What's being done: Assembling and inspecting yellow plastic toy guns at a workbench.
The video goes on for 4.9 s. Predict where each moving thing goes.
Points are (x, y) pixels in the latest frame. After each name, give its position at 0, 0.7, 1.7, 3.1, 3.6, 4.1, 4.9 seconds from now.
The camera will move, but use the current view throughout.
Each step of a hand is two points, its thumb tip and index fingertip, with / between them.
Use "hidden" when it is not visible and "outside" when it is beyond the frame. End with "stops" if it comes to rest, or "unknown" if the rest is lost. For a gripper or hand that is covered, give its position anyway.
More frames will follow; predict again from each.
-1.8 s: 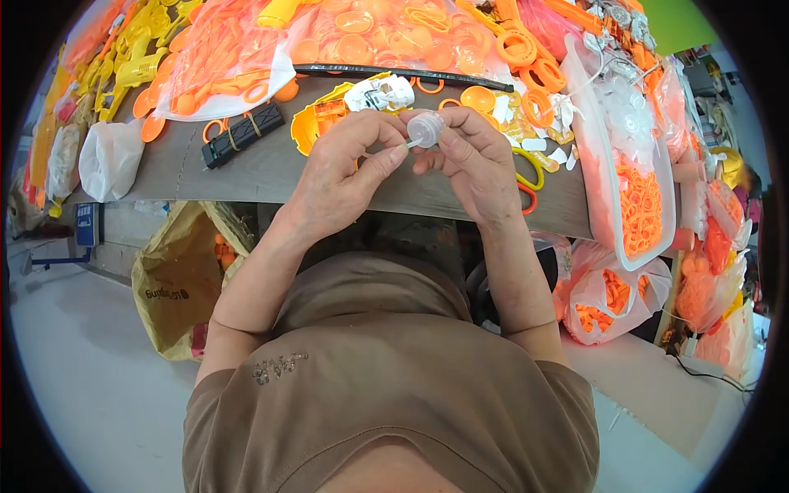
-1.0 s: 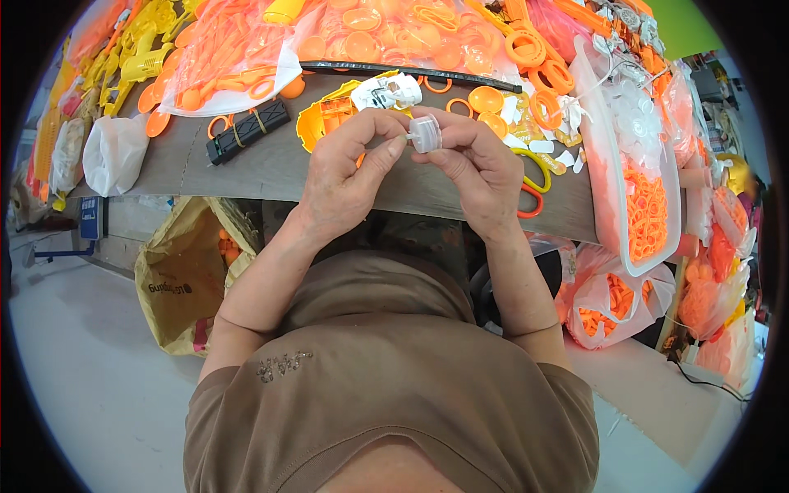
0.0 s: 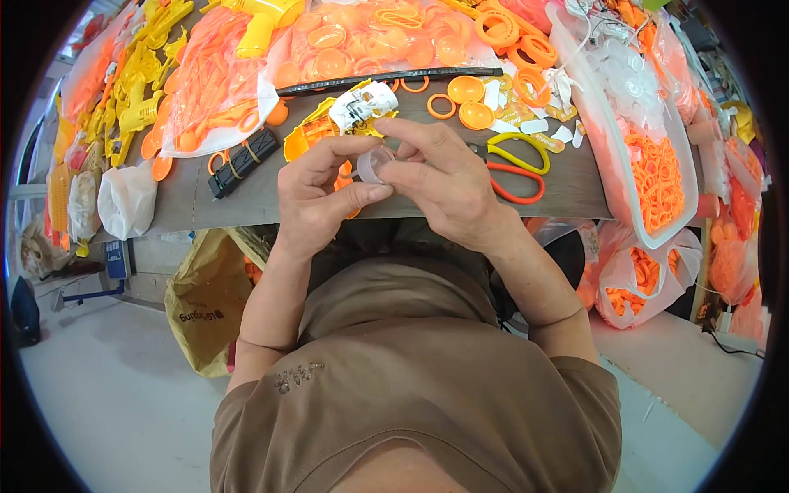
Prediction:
clear plastic cap: (375, 165) (361, 128) (361, 118) (372, 131) (382, 136) (391, 128) (391, 128)
yellow toy gun body with white motor and orange battery holder: (335, 121) (335, 121) (335, 121) (335, 121) (335, 146) (342, 142) (349, 133)
left hand: (381, 194)/(376, 147) (368, 144)/(360, 117) (359, 133)/(364, 105) (365, 136)/(376, 117) (314, 167)/(302, 132) (333, 178)/(310, 131) (335, 166)/(315, 125)
right hand: (399, 176)/(393, 164) (441, 139)/(434, 136) (390, 117)/(389, 115) (423, 121)/(385, 122) (374, 138)/(396, 107) (551, 100)/(557, 76) (635, 171)/(637, 173)

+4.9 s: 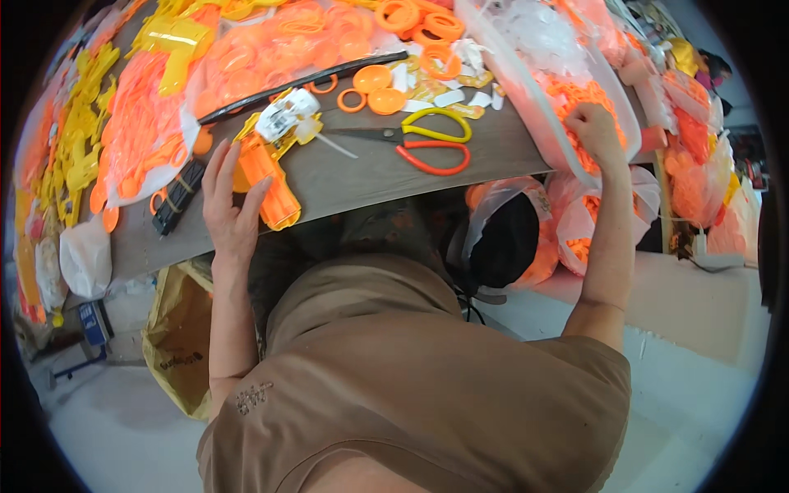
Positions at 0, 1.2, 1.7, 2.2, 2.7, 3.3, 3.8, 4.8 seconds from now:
yellow toy gun body with white motor and orange battery holder: (271, 145) (257, 150) (270, 154) (274, 151) (271, 154) (270, 155) (270, 155) (272, 164)
orange ring trigger: hidden (288, 213) (290, 161) (291, 167) (297, 161) (295, 164) (294, 165) (291, 183)
black battery pack with rubber bands: (178, 197) (178, 197) (178, 197) (178, 197) (178, 197) (188, 197) (197, 101) (200, 131)
left hand: (264, 179)/(238, 144) (283, 191)/(291, 200) (283, 186)/(261, 145) (280, 181)/(280, 154) (204, 182)/(174, 163) (193, 207)/(174, 194) (210, 112)/(213, 99) (223, 146)/(189, 130)
right hand: (569, 122)/(572, 123) (310, 225)/(294, 200) (307, 176)/(308, 163) (307, 175)/(310, 163) (319, 182)/(307, 166) (303, 235)/(283, 191) (298, 234)/(282, 189) (299, 244)/(281, 194)

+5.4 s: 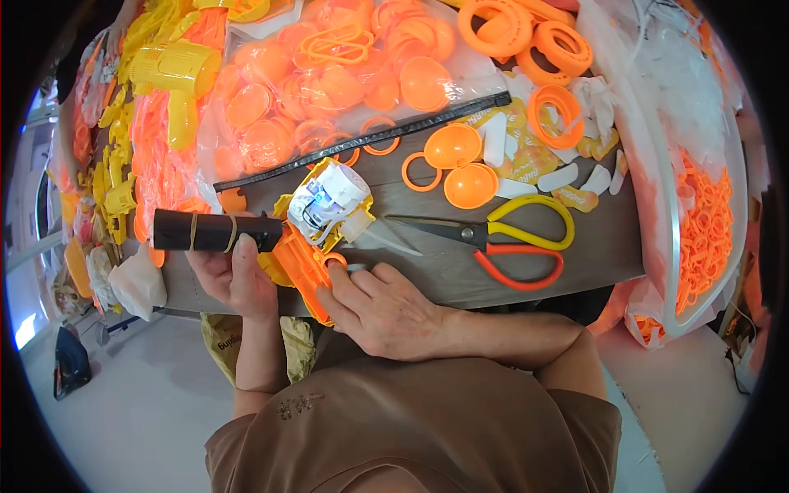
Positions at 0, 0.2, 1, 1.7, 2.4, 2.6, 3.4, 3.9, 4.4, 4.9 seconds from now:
yellow toy gun body with white motor and orange battery holder: (308, 234) (311, 233) (297, 253) (297, 253) (297, 253) (297, 253) (297, 253) (297, 253) (320, 257) (328, 249)
black battery pack with rubber bands: (216, 232) (173, 239) (228, 292) stops
yellow vented toy gun shell half: (120, 197) (120, 197) (120, 197) (119, 171) (76, 141) (120, 75) (72, 206) (335, 289) (323, 211) (333, 204)
left hand: (240, 241)/(206, 222) (185, 251)/(182, 219) (184, 210)/(170, 195) (143, 165)/(122, 190) (119, 146)/(97, 136) (141, 66)/(126, 45) (85, 222)/(80, 187) (338, 351)/(287, 292) (318, 249)/(279, 202) (327, 243)/(291, 198)
right hand: (349, 321)/(328, 288) (347, 322)/(325, 283) (352, 289)/(322, 261) (377, 281)/(356, 267) (352, 288)/(331, 280) (353, 291)/(332, 283) (329, 286)/(286, 259) (367, 296)/(363, 241) (426, 205)/(429, 172) (411, 210)/(412, 178)

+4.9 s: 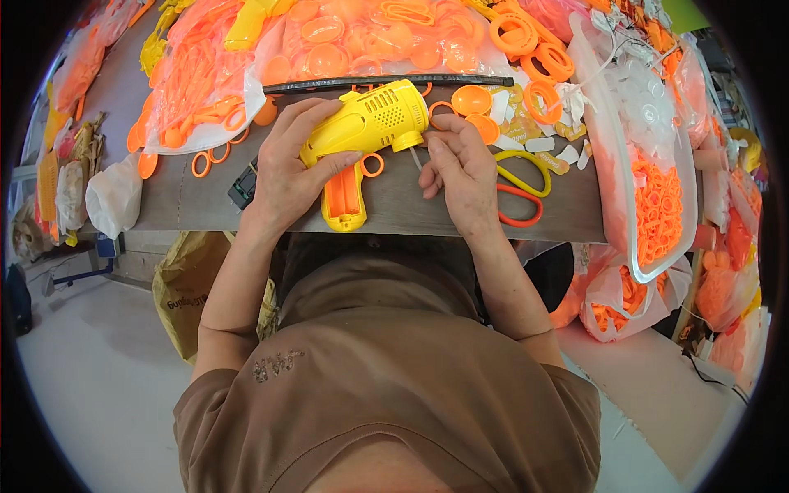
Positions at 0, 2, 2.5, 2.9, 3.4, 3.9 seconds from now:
yellow toy gun body with white motor and orange battery holder: (350, 164) (343, 163) (255, 179) (257, 190) (272, 189) (243, 208)
orange ring trigger: (371, 164) hidden (298, 177) (294, 187) (335, 204) (306, 216)
yellow vented toy gun shell half: (369, 123) (299, 196) (217, 181) (220, 191) (261, 223) (224, 234)
left hand: (355, 154)/(337, 106) (336, 241)/(321, 126) (241, 239)/(266, 129) (236, 247)/(269, 134) (303, 261)/(268, 165) (262, 280)/(265, 157)
right hand: (434, 140)/(434, 123) (341, 262)/(336, 68) (357, 246)/(350, 179) (355, 277)/(355, 201) (333, 206)/(327, 187) (371, 266)/(350, 176)

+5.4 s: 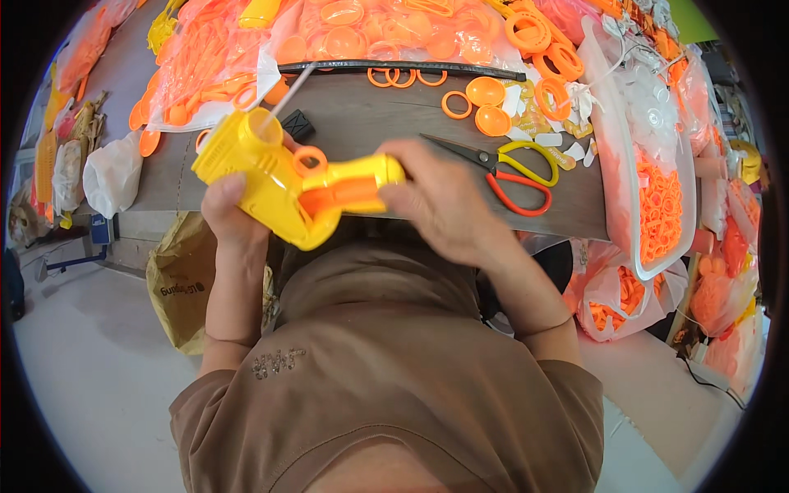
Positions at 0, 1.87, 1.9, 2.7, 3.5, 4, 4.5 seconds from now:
yellow toy gun body with white motor and orange battery holder: (286, 175) (320, 203) (322, 203) (328, 203) (372, 207) (437, 210) (427, 302)
orange ring trigger: (309, 160) (360, 209) (363, 209) hidden hidden hidden hidden
yellow vented toy gun shell half: (261, 187) (310, 220) (312, 220) (328, 235) (365, 257) (416, 248) (414, 331)
orange plastic ring: (456, 105) (381, 160) (374, 164) (379, 192) (434, 212) hidden hidden
left hand: (232, 184)/(266, 120) (314, 211)/(330, 150) (316, 211)/(330, 150) (371, 248)/(334, 168) (400, 265)/(380, 168) (440, 235)/(426, 158) (400, 321)/(427, 257)
right hand: (376, 200)/(382, 158) (399, 175)/(380, 113) (392, 181)/(369, 124) (387, 216)/(388, 172) (414, 263)/(422, 191) (414, 267)/(438, 150) (474, 327)/(454, 267)

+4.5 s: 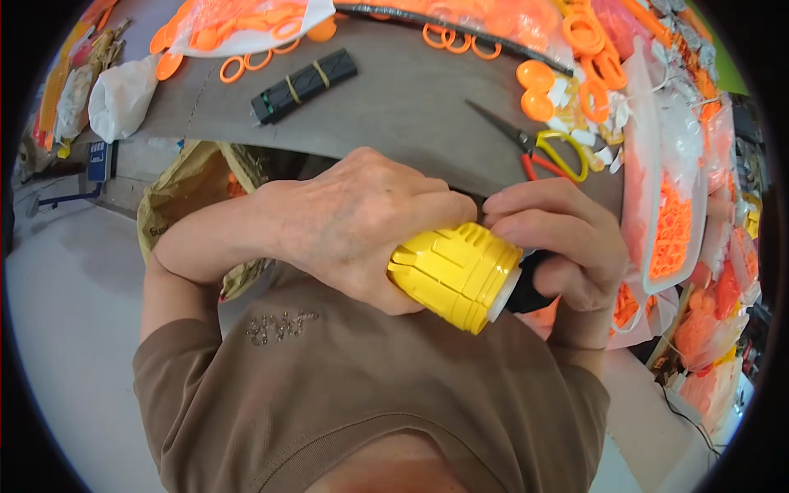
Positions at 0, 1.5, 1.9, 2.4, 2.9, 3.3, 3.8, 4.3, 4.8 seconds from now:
yellow toy gun body with white motor and orange battery holder: (464, 265) (431, 254) (412, 232) (401, 234) (414, 239) (405, 241) (408, 239) (406, 237) (402, 208)
yellow vented toy gun shell half: (444, 296) (420, 286) (408, 263) (396, 265) (413, 269) (409, 269) (413, 267) (408, 264) (383, 231)
left hand: (422, 285)/(467, 218) (404, 301)/(453, 209) (409, 288)/(436, 176) (402, 283)/(416, 186) (408, 281)/(416, 194) (403, 301)/(407, 202) (401, 286)/(413, 191) (399, 267)/(412, 190) (396, 251)/(417, 160)
right hand: (516, 297)/(503, 230) (456, 372)/(492, 285) (437, 272)/(459, 257) (428, 267)/(445, 264) (412, 272)/(410, 195) (412, 268)/(413, 200) (417, 284)/(423, 200) (415, 270)/(417, 208) (407, 209)/(412, 174)

